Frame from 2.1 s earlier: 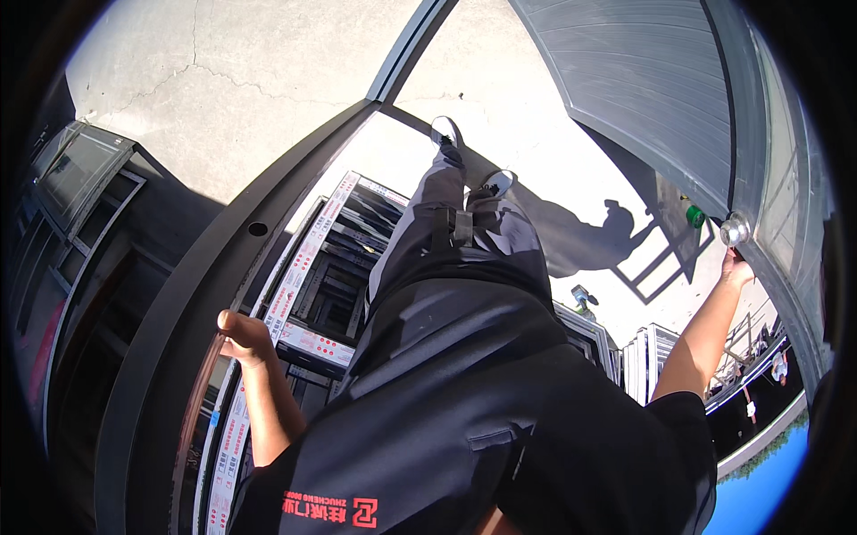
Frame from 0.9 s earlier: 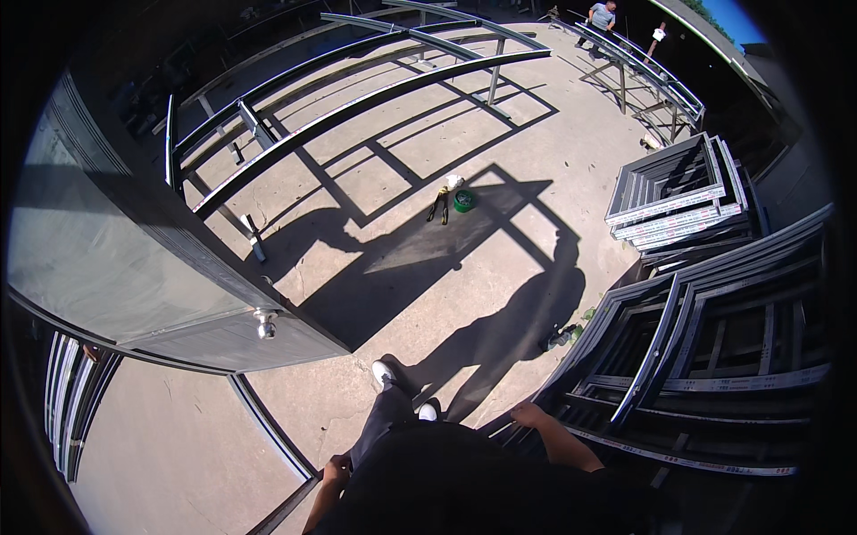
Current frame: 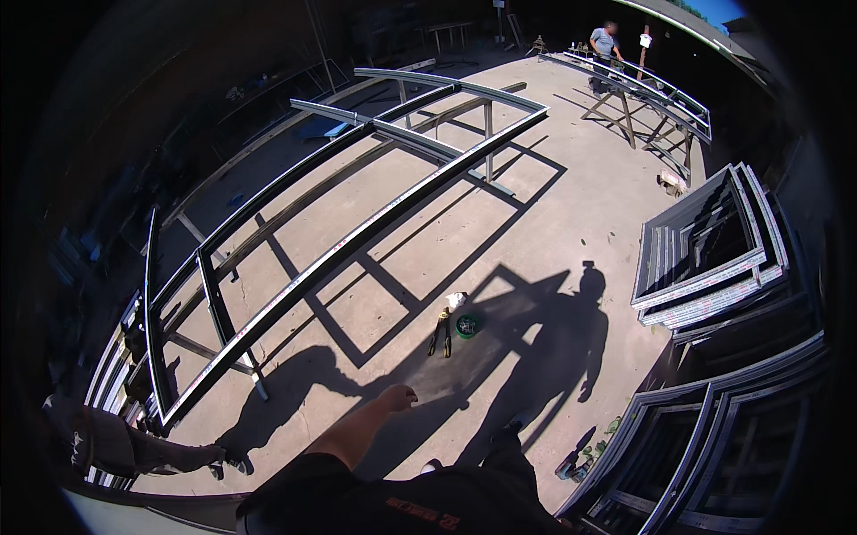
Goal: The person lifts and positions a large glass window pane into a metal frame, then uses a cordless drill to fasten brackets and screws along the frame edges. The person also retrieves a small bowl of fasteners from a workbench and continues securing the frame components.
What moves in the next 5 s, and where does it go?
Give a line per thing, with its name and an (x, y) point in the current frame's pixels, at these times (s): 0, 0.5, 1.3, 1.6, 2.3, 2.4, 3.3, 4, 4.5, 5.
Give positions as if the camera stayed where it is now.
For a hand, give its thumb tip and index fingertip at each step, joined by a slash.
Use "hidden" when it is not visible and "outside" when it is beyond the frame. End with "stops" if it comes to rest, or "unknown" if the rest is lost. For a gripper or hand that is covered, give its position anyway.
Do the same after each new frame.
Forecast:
left hand: (416, 400)/(414, 401) (465, 388)/(459, 387) (547, 168)/(541, 170) (580, 171)/(573, 182) (573, 112)/(571, 115) (567, 109)/(564, 112) (511, 87)/(508, 90) (477, 88)/(477, 91) (454, 80)/(452, 83) (427, 68)/(426, 69)
right hand: (546, 508)/(547, 510) (620, 360)/(618, 359) (629, 289)/(629, 293) (648, 213)/(647, 214) (624, 171)/(624, 175) (620, 169)/(620, 172) (556, 100)/(557, 103) (512, 78)/(513, 80) (491, 70)/(492, 73) (482, 69)/(483, 71)

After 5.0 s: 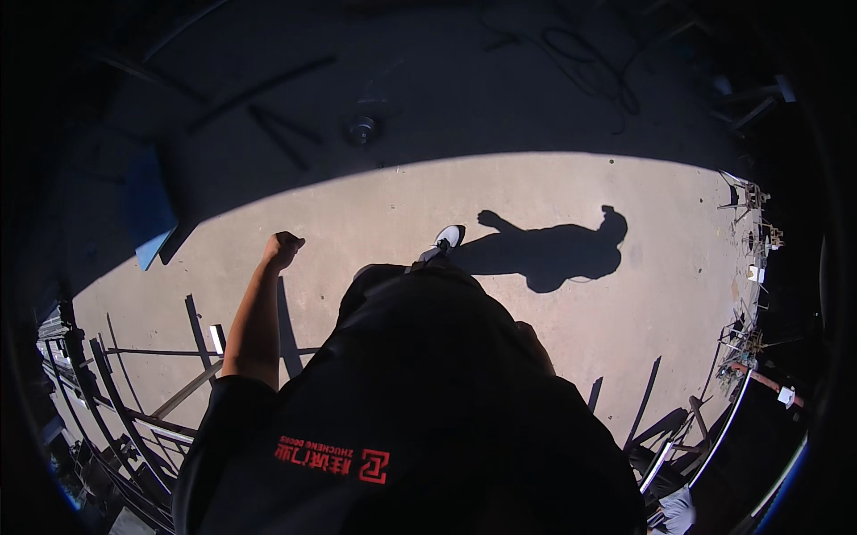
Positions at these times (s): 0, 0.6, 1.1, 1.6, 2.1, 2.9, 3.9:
left hand: (302, 241)/(296, 248) (369, 174)/(364, 178) (354, 59)/(350, 61) (386, 80)/(384, 88) (268, 39)/(268, 43) (230, 34)/(232, 36) (184, 22)/(184, 24)
right hand: (506, 329)/(508, 325) (554, 174)/(555, 175) (536, 102)/(537, 105) outside outside outside outside

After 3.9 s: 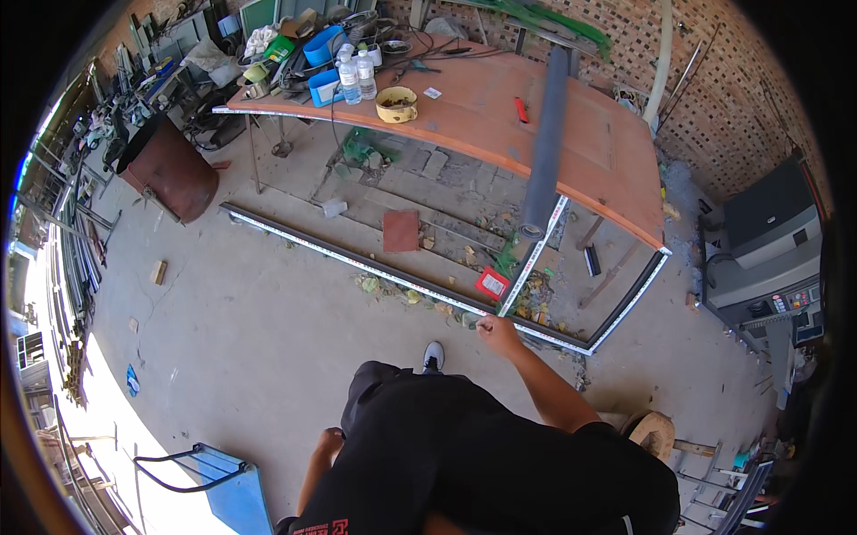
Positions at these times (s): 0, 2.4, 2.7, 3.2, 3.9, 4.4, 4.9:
yellow bowl of screws with handle: (396, 104) (280, 280) (275, 345) (291, 460) outside outside outside
left hand: (345, 437)/(344, 438) (280, 296)/(279, 300) (276, 359)/(281, 366) (294, 465)/(304, 468) outside outside outside
right hand: (478, 330)/(478, 325) (265, 254)/(266, 253) (266, 341)/(262, 343) (277, 465)/(276, 467) outside outside outside

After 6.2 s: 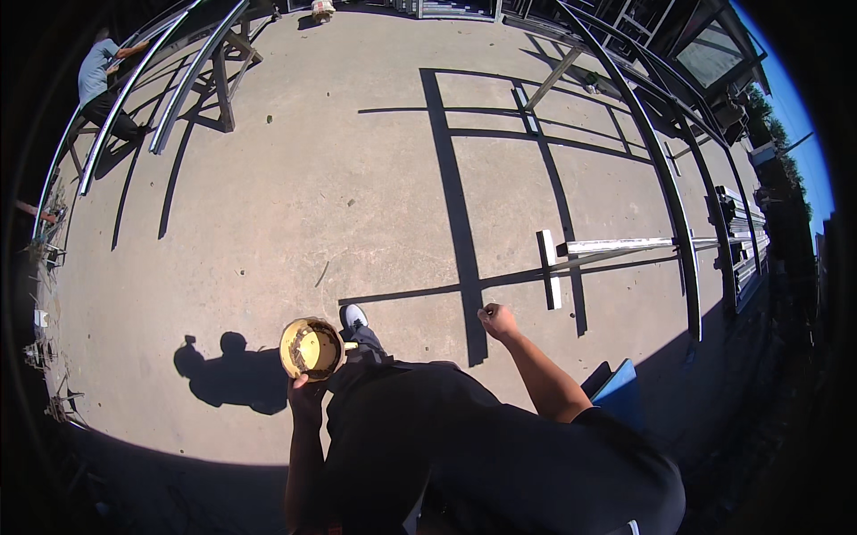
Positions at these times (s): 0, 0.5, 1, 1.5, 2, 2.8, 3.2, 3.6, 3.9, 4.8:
yellow bowl of screws with handle: (312, 349) (305, 113) (335, 41) outside outside outside outside outside outside outside
screwdriver bit: (487, 313) (484, 191) (475, 101) hidden hidden hidden hidden hidden hidden (604, 23)
left hand: (303, 377)/(303, 359) (280, 148)/(285, 149) (311, 66)/(317, 73) outside outside outside outside outside outside outside
right hand: (480, 316)/(483, 319) (482, 285)/(486, 293) (471, 101)/(477, 109) (461, 35)/(459, 43) outside outside outside outside (582, 21)/(580, 22) (604, 22)/(603, 24)

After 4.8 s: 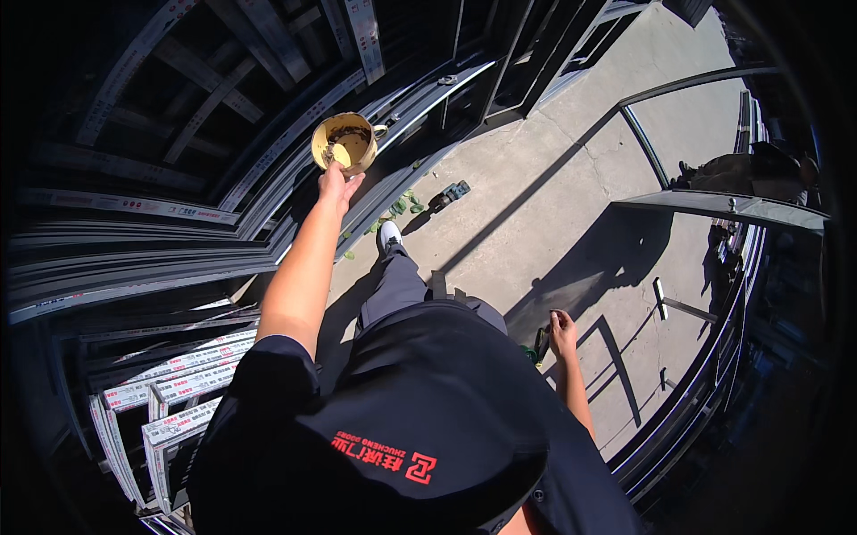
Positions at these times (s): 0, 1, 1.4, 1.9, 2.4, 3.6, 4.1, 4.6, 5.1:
yellow bowl of screws with handle: (344, 143) (361, 103) stops
blue and black cordless drill: (451, 194) (451, 194) (451, 194) (452, 199) (511, 163) (598, 175) (595, 177) (593, 174) (574, 154)
screwdriver bit: (553, 318) (487, 183) (445, 215) hidden hidden hidden hidden hidden hidden
twist drill bit: hidden hidden (435, 206) (435, 206) (456, 166) (484, 131) (486, 131) (495, 127) hidden
left hand: (341, 164)/(346, 166) (440, 176)/(444, 182) (430, 213)/(434, 214) (418, 257)/(413, 252) (485, 159)/(481, 162) (604, 114)/(605, 141) (588, 124)/(594, 141) (582, 118)/(587, 134) (531, 89)/(556, 117)
right hand: (554, 312)/(550, 312) (489, 183)/(484, 190) (457, 217)/(450, 210) (463, 209)/(455, 199) (523, 189)/(511, 155) (538, 193)/(538, 178) (542, 191)/(544, 173) (549, 178)/(554, 158) (553, 155)/(552, 138)

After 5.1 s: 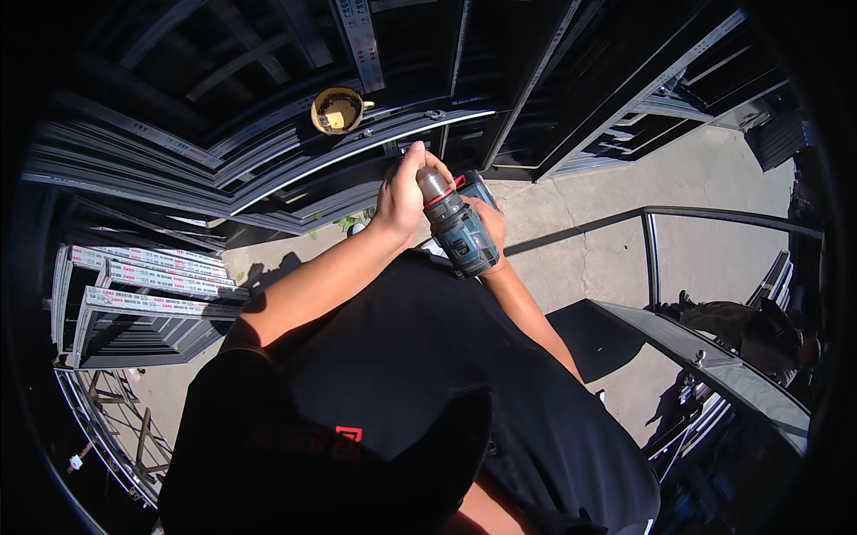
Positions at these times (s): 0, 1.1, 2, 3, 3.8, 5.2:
blue and black cordless drill: (458, 225) (446, 170) (433, 189) (444, 210) (464, 161) (431, 207)
screwdriver bit: hidden hidden (419, 85) hidden (444, 198) hidden
left hand: (418, 143)/(443, 179) (423, 87)/(439, 121) (407, 81)/(417, 80) (453, 110)/(460, 142) (458, 266)/(522, 180) (393, 215)/(410, 207)
right hand: (449, 218)/(452, 201) (434, 198)/(444, 182) (418, 200)/(436, 186) (436, 215)/(450, 207) (437, 201)/(451, 193) (439, 236)/(443, 218)

